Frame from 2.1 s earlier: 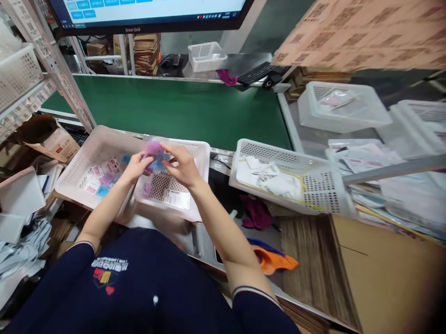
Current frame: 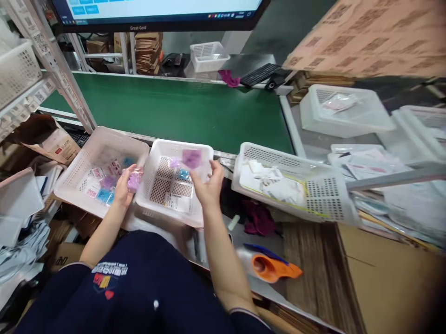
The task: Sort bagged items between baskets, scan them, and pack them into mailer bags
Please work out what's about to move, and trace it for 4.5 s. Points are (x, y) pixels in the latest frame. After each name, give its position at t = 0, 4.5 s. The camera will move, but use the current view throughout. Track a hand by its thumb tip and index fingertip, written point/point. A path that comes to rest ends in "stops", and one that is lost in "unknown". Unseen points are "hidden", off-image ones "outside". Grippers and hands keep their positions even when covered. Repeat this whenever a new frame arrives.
left hand: (130, 167)/(135, 166) (110, 186)/(107, 185)
right hand: (191, 170)/(205, 164) (168, 221)/(170, 215)

